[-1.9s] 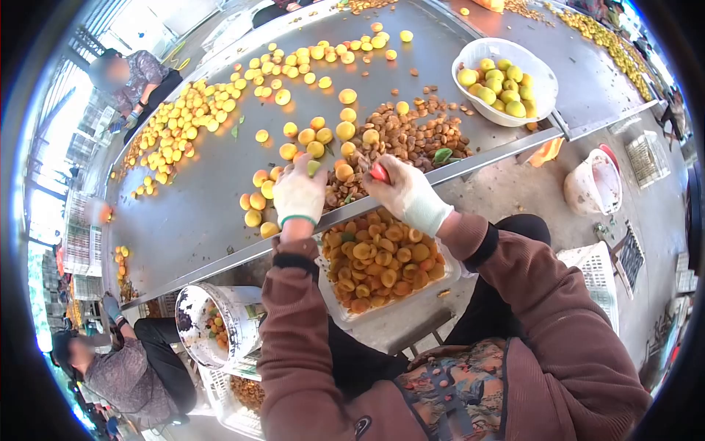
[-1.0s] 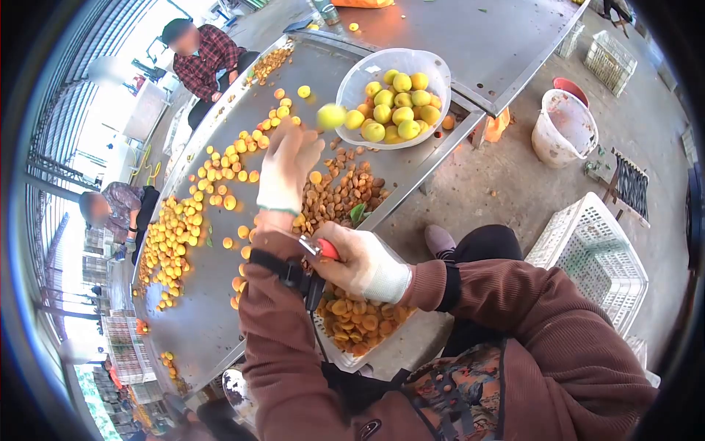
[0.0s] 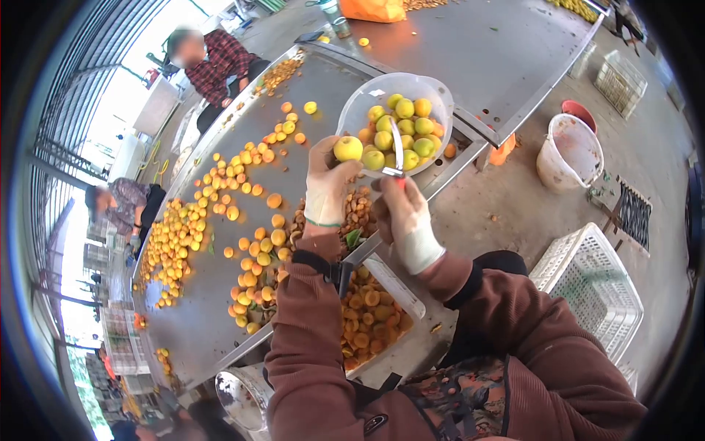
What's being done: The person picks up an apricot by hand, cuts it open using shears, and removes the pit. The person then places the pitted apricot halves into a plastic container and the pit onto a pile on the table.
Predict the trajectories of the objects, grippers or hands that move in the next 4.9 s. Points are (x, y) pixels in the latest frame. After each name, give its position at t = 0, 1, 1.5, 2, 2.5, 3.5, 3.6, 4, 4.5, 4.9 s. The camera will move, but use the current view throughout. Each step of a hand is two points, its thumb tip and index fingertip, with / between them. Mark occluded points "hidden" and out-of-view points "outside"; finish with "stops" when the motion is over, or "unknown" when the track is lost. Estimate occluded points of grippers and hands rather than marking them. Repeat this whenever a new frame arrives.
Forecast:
red-handled curved knife: (395, 171) (260, 301) (259, 295) (260, 282) (252, 295) (249, 291) (253, 291) (250, 287) (249, 291) (247, 299)
yellow-green apricot: (348, 150) (259, 301) (246, 303) (240, 292) (230, 290) (233, 290) (239, 289) (232, 289) (231, 289) (233, 294)
left hand: (355, 165)/(342, 141) (269, 313)/(251, 289) (248, 309)/(244, 293) (241, 294)/(239, 283) (220, 298)/(232, 277) (237, 288)/(239, 281) (246, 290)/(246, 285) (230, 284)/(243, 287) (223, 285)/(238, 281) (225, 291)/(240, 285)
right hand: (386, 183)/(378, 184) (261, 310)/(267, 308) (254, 305)/(262, 304) (261, 293)/(266, 287) (249, 302)/(249, 283) (248, 301)/(255, 297) (253, 301)/(258, 297) (249, 299)/(254, 291) (248, 300)/(255, 296) (241, 305)/(248, 301)

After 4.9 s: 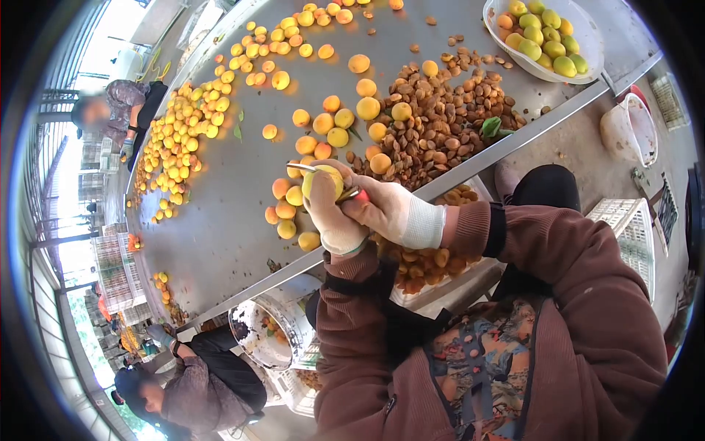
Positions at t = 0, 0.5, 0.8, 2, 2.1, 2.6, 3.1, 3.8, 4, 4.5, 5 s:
red-handled curved knife: (348, 193) (351, 200) (352, 188) (361, 158) (371, 122) (367, 110) (354, 127) (338, 139) (332, 150) (336, 208) (370, 200)
yellow-green apricot: (324, 184) (328, 189) (324, 187) (318, 192) (329, 193) (362, 161) hidden hidden hidden hidden hidden
left hand: (313, 178)/(336, 169) (305, 181)/(337, 176) (335, 177)/(342, 178) (339, 190)/(332, 180) (349, 196)/(343, 180) (367, 172)/(350, 145) (367, 163)/(359, 155) (358, 170)/(338, 154) (376, 173)/(349, 156) (422, 173)/(394, 146) (407, 217)/(393, 188)
right hand: (344, 205)/(342, 198) (347, 211)/(343, 195) (353, 217)/(347, 195) (357, 181)/(354, 180) (361, 152)/(358, 159) (360, 132)/(355, 132) (354, 142)/(355, 145) (342, 151)/(345, 148) (340, 157)/(349, 154) (350, 210)/(354, 194) (370, 207)/(366, 192)

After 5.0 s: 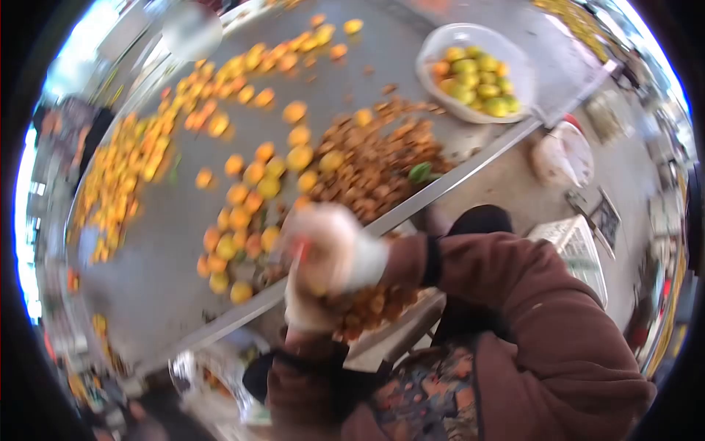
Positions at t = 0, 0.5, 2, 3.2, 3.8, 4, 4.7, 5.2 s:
red-handled curved knife: (300, 251) (321, 173) (355, 229) (332, 204) (334, 219) (338, 203) stops
yellow-green apricot: hidden (332, 223) (332, 275) (323, 278) (320, 278) (317, 280) (319, 277) (327, 275)
left hand: (337, 266)/(323, 238) (344, 287)/(341, 263) (296, 260)/(338, 267) (299, 262)/(316, 260) (288, 269)/(309, 263) (292, 268)/(309, 267) (295, 269)/(317, 262) (302, 262)/(326, 259)
right hand: (300, 258)/(295, 243) (315, 222)/(310, 206) (303, 222)/(321, 233) (290, 197)/(324, 234) (283, 213)/(293, 219) (297, 190)/(326, 231) (307, 183)/(335, 230) (304, 188)/(332, 234)

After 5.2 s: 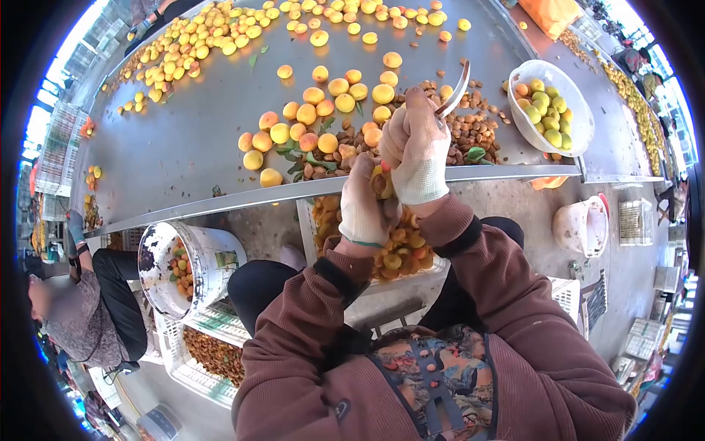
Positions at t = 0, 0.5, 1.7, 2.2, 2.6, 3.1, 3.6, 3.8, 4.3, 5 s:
red-handled curved knife: (441, 114) (465, 96) (388, 158) (399, 151) (371, 176) (399, 152) (436, 178) (413, 204) (386, 207) (378, 188)
yellow-green apricot: (380, 182) (365, 184) (364, 178) (358, 168) (279, 189) (194, 217) hidden hidden hidden hidden
orange apricot: (306, 114) (306, 114) (306, 114) (306, 114) (306, 114) (306, 114) (306, 114) (306, 114) (310, 110) (328, 161)
left hand: (364, 161)/(387, 168) (345, 151)/(387, 151) (342, 151)/(367, 152) (330, 148)/(363, 154) (343, 159)/(367, 159) (170, 218)/(182, 205) (129, 241)/(137, 231) (237, 161)/(239, 154) (319, 118)/(308, 106) (309, 155)/(341, 147)
right hand: (417, 90)/(420, 134) (446, 80)/(448, 125) (369, 159)/(375, 160) (379, 147)/(379, 149) (354, 187)/(362, 174) (377, 155)/(373, 149) (426, 161)/(418, 169) (401, 196)/(393, 207) (376, 214)/(373, 221) (375, 201)/(370, 206)

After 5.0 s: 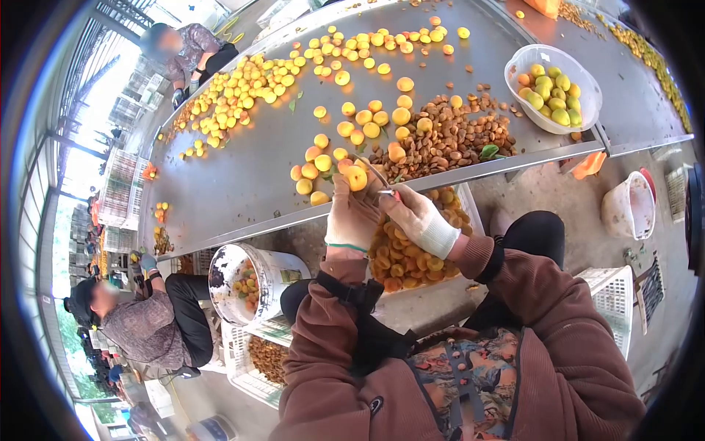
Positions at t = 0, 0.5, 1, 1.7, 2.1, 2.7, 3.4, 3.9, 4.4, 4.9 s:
red-handled curved knife: (389, 191) (379, 196) (378, 198) (371, 197) (377, 190) (376, 184) (377, 183) (391, 165) (408, 154) (387, 179)
orange apricot: (354, 178) (354, 181) (359, 182) (350, 182) (354, 177) (356, 169) (346, 184) (368, 192) (390, 201) (397, 205)
left hand: (335, 174)/(361, 165) (340, 184)/(357, 167) (357, 185)/(360, 166) (342, 180)/(354, 176) (353, 179)/(354, 168) (359, 168)/(357, 157) (333, 176)/(363, 165) (390, 189)/(388, 176) (387, 204)/(390, 198) (369, 188)/(405, 204)
right hand: (386, 200)/(386, 207) (373, 206)/(367, 190) (372, 208)/(367, 197) (370, 211)/(372, 190) (370, 205)/(373, 196) (373, 197)/(372, 174) (373, 199)/(383, 191) (387, 172)/(389, 178) (400, 159)/(393, 164) (377, 186)/(381, 178)

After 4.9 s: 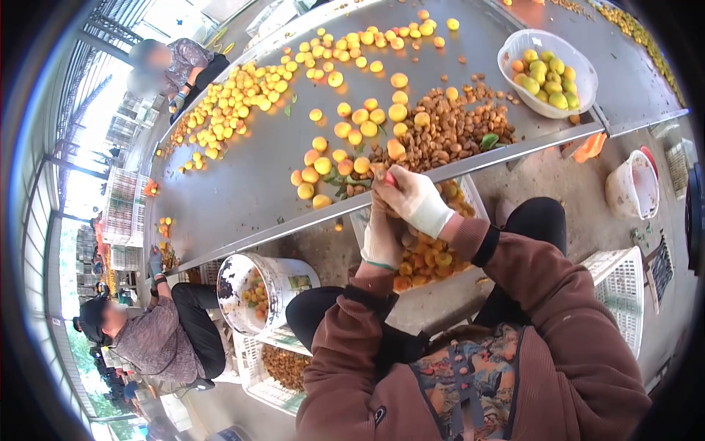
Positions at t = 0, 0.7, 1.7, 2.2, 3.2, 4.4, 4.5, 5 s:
red-handled curved knife: (388, 176) (419, 152) (407, 135) (388, 183) (400, 173) (382, 174) stops
orange apricot: (400, 203) (411, 209) (386, 193) (381, 194) hidden hidden hidden hidden
orange apricot: (312, 157) (312, 157) (312, 157) (312, 157) (305, 153) (363, 179) stops
left hand: (370, 187)/(408, 201) (401, 190)/(416, 192) (371, 178)/(389, 189) (364, 180)/(384, 182) (312, 150)/(304, 149) (351, 179)/(373, 169) (351, 178)/(371, 168) (371, 176)/(356, 164)
right hand: (379, 184)/(382, 177) (392, 154)/(388, 152) (385, 144)/(382, 156) (388, 192)/(393, 176) (395, 186)/(411, 189) (380, 182)/(375, 188) (380, 182)/(377, 187) (381, 188)/(394, 185)

